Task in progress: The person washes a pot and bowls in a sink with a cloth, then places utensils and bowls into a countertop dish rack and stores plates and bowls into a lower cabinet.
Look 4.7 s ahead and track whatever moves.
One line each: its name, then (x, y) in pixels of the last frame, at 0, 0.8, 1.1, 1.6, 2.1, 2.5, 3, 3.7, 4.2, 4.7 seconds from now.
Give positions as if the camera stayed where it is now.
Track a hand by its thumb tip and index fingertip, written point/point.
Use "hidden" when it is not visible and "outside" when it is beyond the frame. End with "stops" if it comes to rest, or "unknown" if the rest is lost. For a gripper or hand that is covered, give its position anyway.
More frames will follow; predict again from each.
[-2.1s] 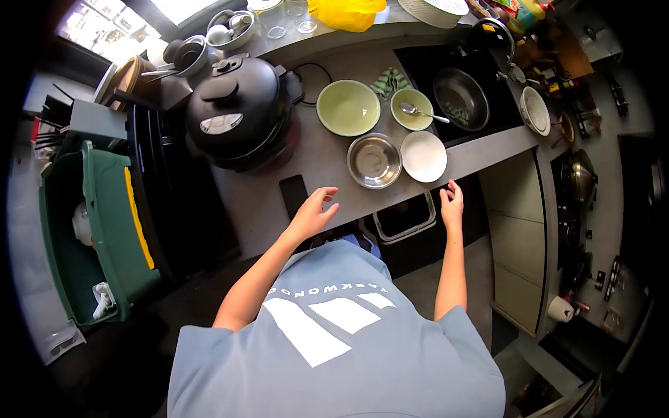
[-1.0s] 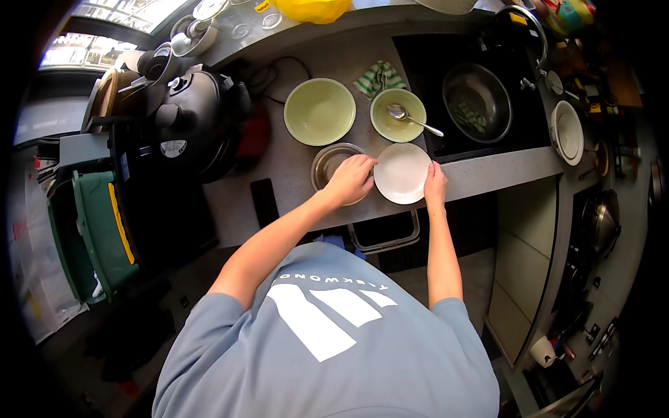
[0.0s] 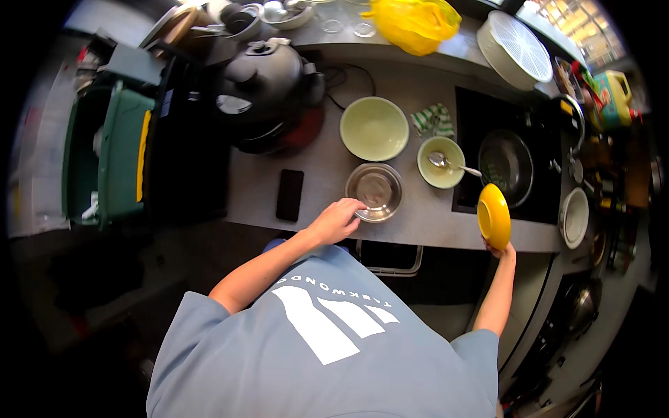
white plate with yellow underside: (493, 217) (276, 139) (116, 115) (101, 154) (174, 267) (305, 332) (333, 324) (310, 309) (274, 288) (272, 265)
cabinet door with dark frame: hidden hidden hidden hidden hidden (232, 248) (232, 248) (244, 245) (230, 255) (217, 270)
left hand: (357, 220)/(364, 208) (212, 242)/(208, 225) (142, 259)/(129, 248) (113, 255)/(99, 237) (152, 275)/(186, 243) (254, 300)/(271, 293) (261, 242)/(273, 237) (267, 248)/(277, 252) (238, 285)/(244, 282) (210, 291)/(207, 289)
right hand: (488, 229)/(485, 231) (316, 69)/(329, 81) (113, 64)/(128, 61) (93, 107)/(105, 103) (192, 257)/(205, 253) (344, 347)/(349, 338) (362, 323)/(364, 318) (328, 301)/(332, 298) (281, 272)/(285, 270) (274, 250)/(279, 249)

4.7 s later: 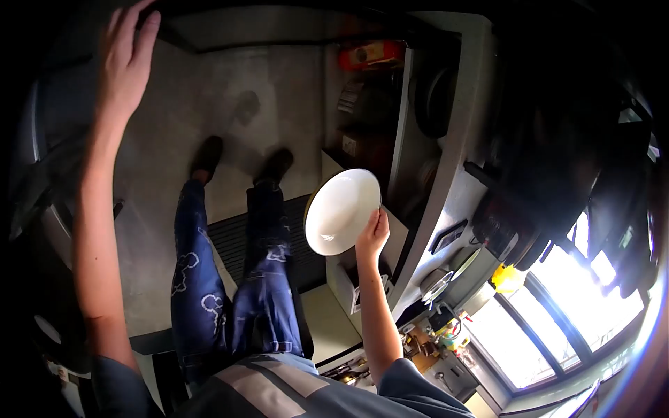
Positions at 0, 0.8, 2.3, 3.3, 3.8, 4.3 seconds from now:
white plate with yellow underside: (343, 212) (377, 174) (432, 158) hidden hidden hidden
cabinet door with dark frame: (267, 26) hidden hidden (286, 67) (278, 149) (423, 242)
left hand: (149, 18)/outside (355, 170)/(344, 156) (427, 168)/(424, 144) (151, 96)/(143, 65) (226, 200)/(201, 169) (389, 274)/(377, 251)
right hand: (377, 211)/(371, 209) (385, 194)/(384, 191) (322, 251)/(321, 244) (364, 299)/(359, 286) (336, 364)/(336, 355) (387, 333)/(387, 325)

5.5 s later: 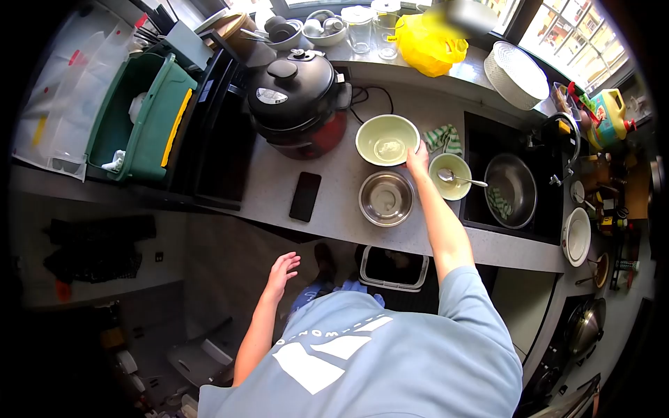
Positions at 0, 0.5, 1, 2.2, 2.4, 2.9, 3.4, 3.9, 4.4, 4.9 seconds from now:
large light green bowl: (388, 140) (412, 206) (466, 274) (534, 233) (556, 225) (581, 196) (582, 202) (566, 225) (502, 296) (414, 370)
large light green bowl: hidden hidden hidden (538, 238) (530, 221) (536, 199) (543, 195) (546, 229) (497, 322) hidden
left hand: (289, 258)/(295, 253) (369, 226)/(368, 222) (432, 253)/(434, 266) (526, 234)/(523, 238) (516, 220)/(513, 224) (531, 205)/(529, 206) (539, 210)/(540, 212) (537, 242)/(540, 246) (479, 338)/(480, 344) (392, 404)/(401, 404)
right hand: (411, 147)/(415, 139) (444, 223)/(454, 205) (482, 303)/(496, 288) (552, 247)/(553, 237) (569, 239)/(570, 229) (585, 209)/(584, 195) (588, 214)/(590, 202) (587, 224)/(585, 209) (535, 290)/(530, 271) (439, 363)/(429, 348)

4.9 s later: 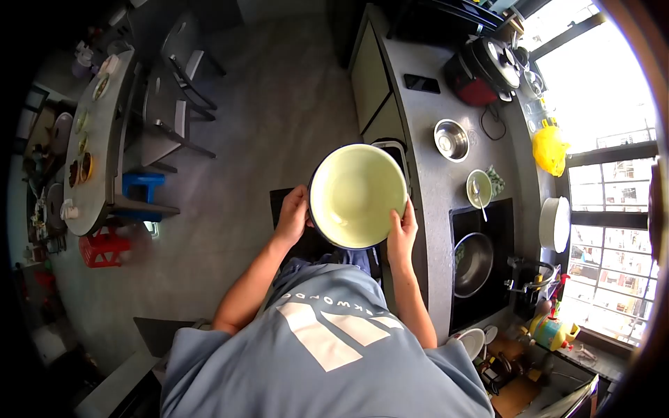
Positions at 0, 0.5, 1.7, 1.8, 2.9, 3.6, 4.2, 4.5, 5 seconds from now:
large light green bowl: (359, 196) (334, 115) (286, 102) (285, 99) (288, 89) (372, 46) (385, 41) (387, 41) hidden
cabinet door with dark frame: (369, 75) (369, 75) (358, 65) (355, 65) (321, 50) stops
left hand: (307, 189)/(310, 201) (303, 119)/(303, 112) (263, 114)/(260, 112) (262, 111)/(260, 109) (274, 100)/(273, 99) (363, 51)/(361, 52) (390, 44)/(388, 46) (389, 46)/(387, 47) (347, 71)/(348, 71)
right hand: (393, 210)/(402, 192) (371, 117)/(372, 108) (352, 94)/(355, 96) (344, 88)/(347, 90) (285, 42)/(283, 37) (358, 35)/(355, 33) (372, 38)/(372, 40) (372, 39)/(371, 40) (361, 42)/(358, 36)

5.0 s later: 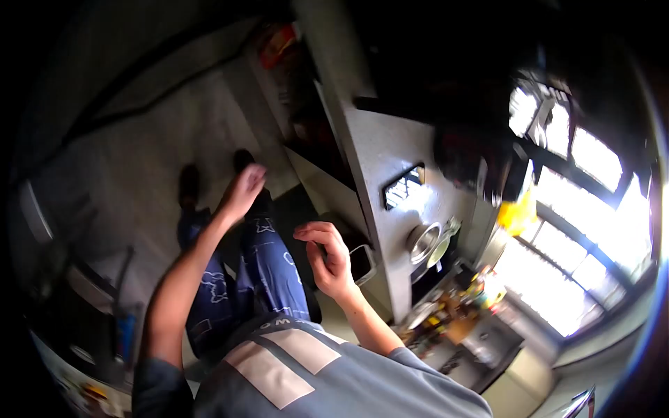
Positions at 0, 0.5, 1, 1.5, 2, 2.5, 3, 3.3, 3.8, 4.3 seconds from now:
small stainless steel bowl: (423, 242) (423, 242) (423, 242) (426, 233) (437, 271) (435, 312) (434, 306) (439, 300) (438, 288) (439, 287)
left hand: (260, 179)/(260, 173) (229, 253)/(229, 246) (401, 272)/(397, 261) (415, 239)/(405, 223) (430, 271)/(430, 270) (439, 315)/(437, 314) (449, 299)/(450, 295) (461, 287)/(466, 283) (461, 277)/(465, 274) (464, 277)/(464, 277)
right hand: (312, 246)/(303, 238) (344, 345)/(350, 337) (363, 371)/(367, 366) (382, 369)/(384, 364) (411, 346)/(413, 342) (429, 320)/(429, 315) (437, 310)/(442, 305) (442, 302)/(448, 297) (441, 296)/(443, 290) (442, 294)/(444, 290)

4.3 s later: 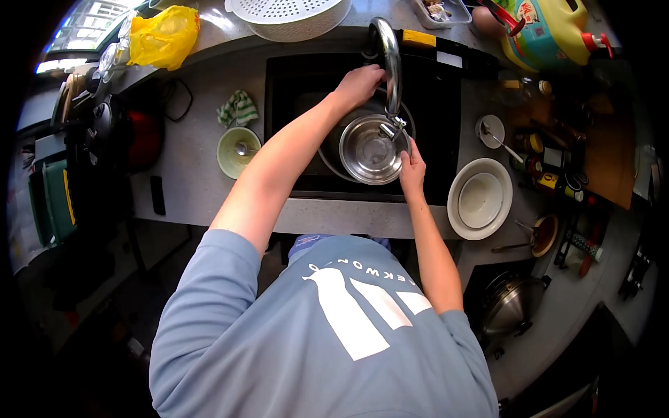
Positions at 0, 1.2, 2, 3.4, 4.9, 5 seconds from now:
small stainless steel bowl: (373, 149) (401, 177) (397, 176) (403, 182) (238, 355) (238, 351)
small light green bowl: (238, 153) (238, 153) (243, 151) (338, 157) hidden hidden
metal spoon: (248, 149) hidden (235, 208) (262, 183) hidden hidden
left hand: (376, 85)/(383, 81) (252, 155)/(257, 144) (226, 161)/(225, 167) (315, 163)/(311, 160) (243, 362)/(247, 361) (244, 365)/(248, 363)
right hand: (403, 151)/(407, 136) (421, 172)/(415, 152) (420, 175)/(421, 155) (422, 183)/(412, 169) (235, 349)/(222, 341) (235, 345)/(223, 338)

